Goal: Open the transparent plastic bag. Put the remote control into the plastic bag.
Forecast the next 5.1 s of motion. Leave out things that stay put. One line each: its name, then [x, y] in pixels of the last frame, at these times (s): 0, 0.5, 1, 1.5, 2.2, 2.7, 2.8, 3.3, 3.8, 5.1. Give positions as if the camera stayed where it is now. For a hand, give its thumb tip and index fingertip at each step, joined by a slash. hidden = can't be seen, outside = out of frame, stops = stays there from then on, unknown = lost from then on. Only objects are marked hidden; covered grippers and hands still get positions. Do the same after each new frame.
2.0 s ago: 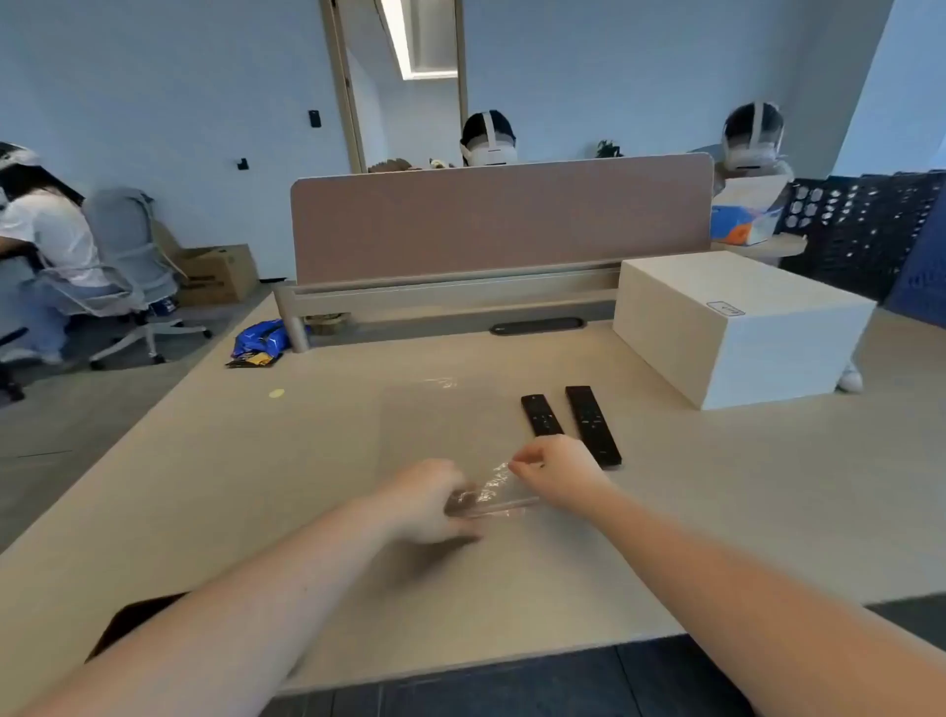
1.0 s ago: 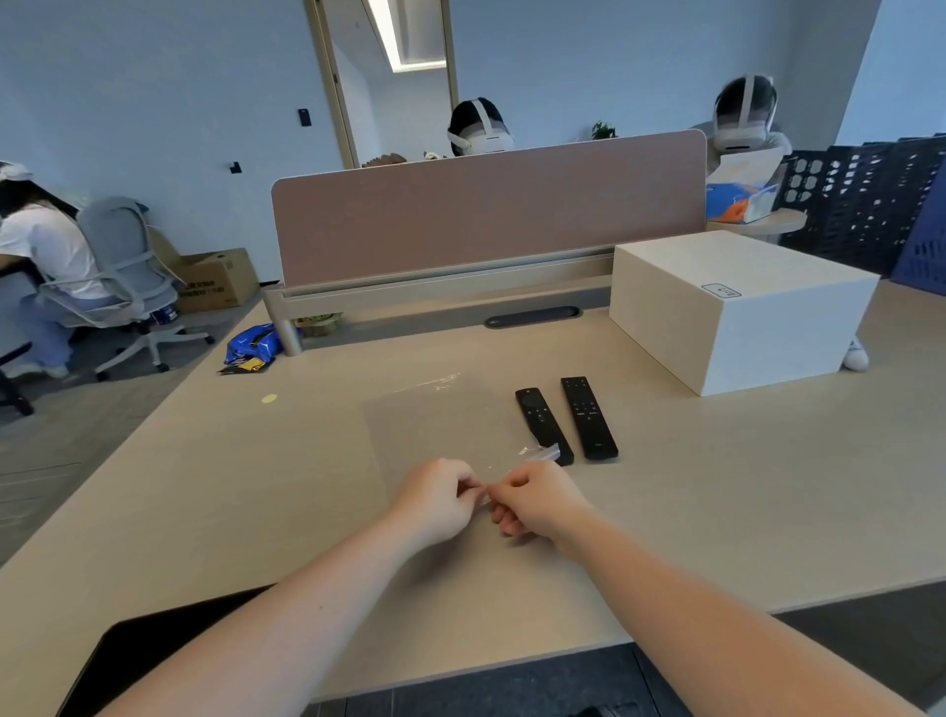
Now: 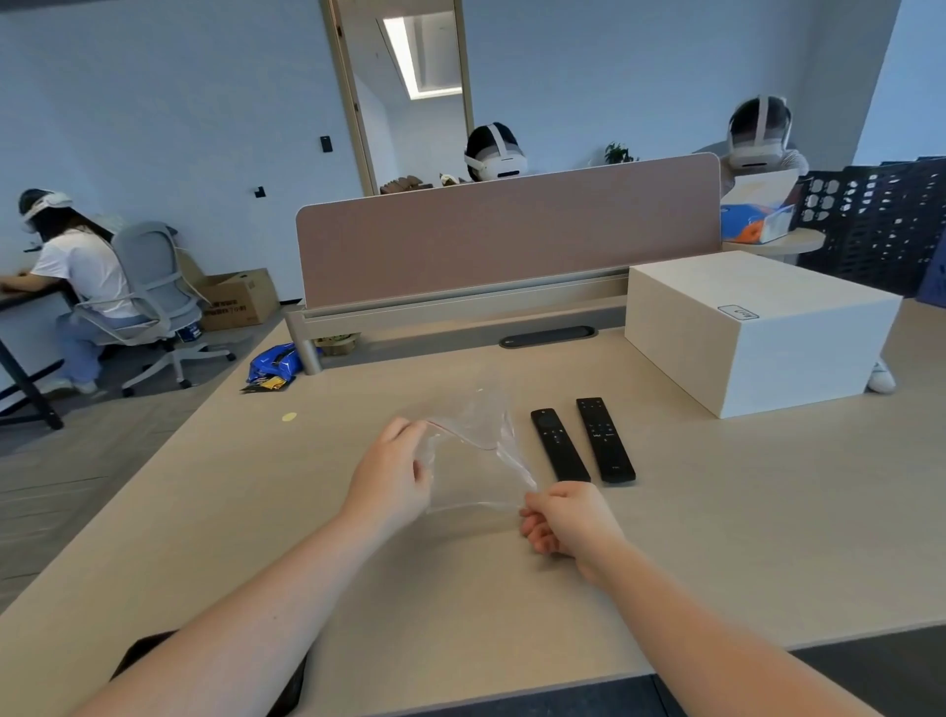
transparent zip plastic bag: [466, 451] [464, 452] [461, 446] [451, 421] [466, 436] [465, 438] [464, 438] [470, 449] [464, 451] [458, 448]
shorter black remote control: [560, 445] [557, 442] [555, 396] [530, 448] [456, 454] [437, 441] [438, 449] stops
longer black remote control: [605, 439] [605, 439] [605, 439] [605, 439] [605, 439] [605, 439] [605, 439] [605, 440] [561, 406] [466, 441]
left hand: [418, 458]/[436, 424] [444, 459]/[468, 437] [449, 473]/[469, 443] [421, 427]/[427, 401] [473, 461]/[500, 450] [461, 464]/[487, 454] [455, 464]/[478, 462] [460, 465]/[480, 462] [449, 465]/[477, 442] [439, 475]/[479, 449]
right hand: [526, 495]/[520, 514] [548, 473]/[567, 476] [575, 416]/[574, 403] [567, 459]/[559, 447] [488, 474]/[492, 458] [488, 487]/[476, 487] [499, 483]/[480, 476] [597, 467]/[617, 457] [592, 432]/[589, 406] [494, 477]/[482, 466]

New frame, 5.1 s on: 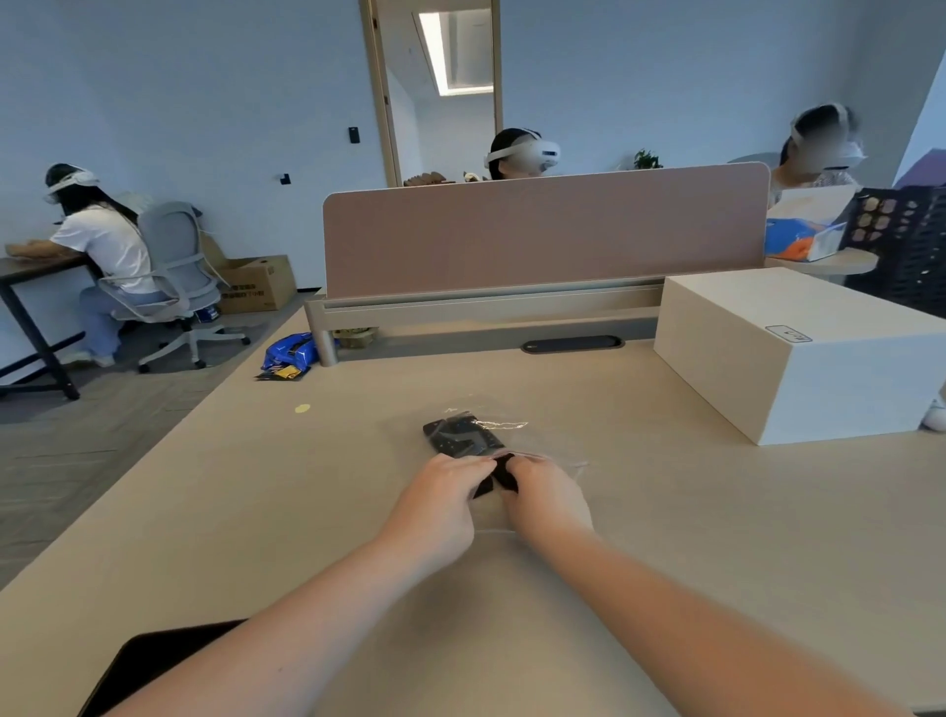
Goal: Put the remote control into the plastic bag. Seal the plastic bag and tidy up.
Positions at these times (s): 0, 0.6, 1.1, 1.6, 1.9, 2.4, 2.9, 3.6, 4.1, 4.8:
left hand: [459, 486]/[502, 461] [449, 560]/[473, 524] [452, 575]/[466, 567] [465, 535]/[468, 539] [459, 532]/[461, 546] [458, 530]/[453, 545] [448, 542]/[448, 555] [455, 528]/[443, 547] [450, 538]/[444, 556] [449, 549]/[439, 562]
right hand: [513, 490]/[501, 477] [616, 492]/[570, 438] [564, 527]/[540, 497] [504, 548]/[500, 553] [507, 544]/[503, 552] [509, 541]/[503, 550] [506, 534]/[507, 550] [492, 517]/[499, 537] [535, 519]/[524, 529] [591, 502]/[578, 518]

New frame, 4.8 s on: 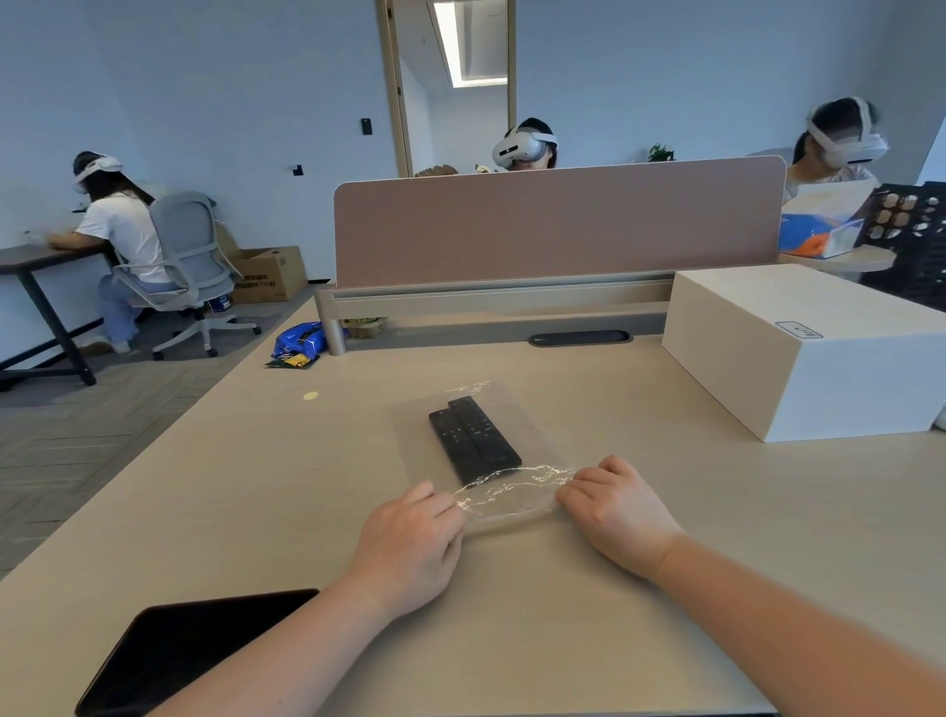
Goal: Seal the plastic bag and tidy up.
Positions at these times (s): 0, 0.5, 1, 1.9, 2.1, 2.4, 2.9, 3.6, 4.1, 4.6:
transparent zip plastic bag: [477, 451] [473, 450] [474, 449] [476, 448] [475, 450] [475, 455] [478, 466] [476, 467] [515, 451] [619, 411]
shorter black remote control: [458, 446] [458, 446] [458, 446] [458, 446] [458, 446] [458, 446] [458, 446] [457, 446] [501, 429] [609, 386]
longer black remote control: [485, 435] [485, 435] [485, 435] [485, 435] [485, 435] [485, 435] [485, 435] [484, 436] [526, 422] [631, 384]
left hand: [452, 534]/[441, 547] [508, 515]/[504, 518] [520, 499]/[510, 516] [497, 505]/[488, 528] [454, 535]/[455, 545] [412, 569]/[418, 568] [440, 523]/[412, 554] [411, 457]/[393, 432] [449, 447]/[451, 414] [555, 393]/[563, 369]
right hand: [594, 493]/[580, 509] [565, 498]/[559, 502] [544, 488]/[549, 507] [544, 503]/[557, 518] [548, 517]/[557, 526] [548, 512]/[563, 530] [581, 519]/[566, 523] [539, 423]/[544, 422] [587, 427]/[574, 395] [690, 394]/[674, 372]

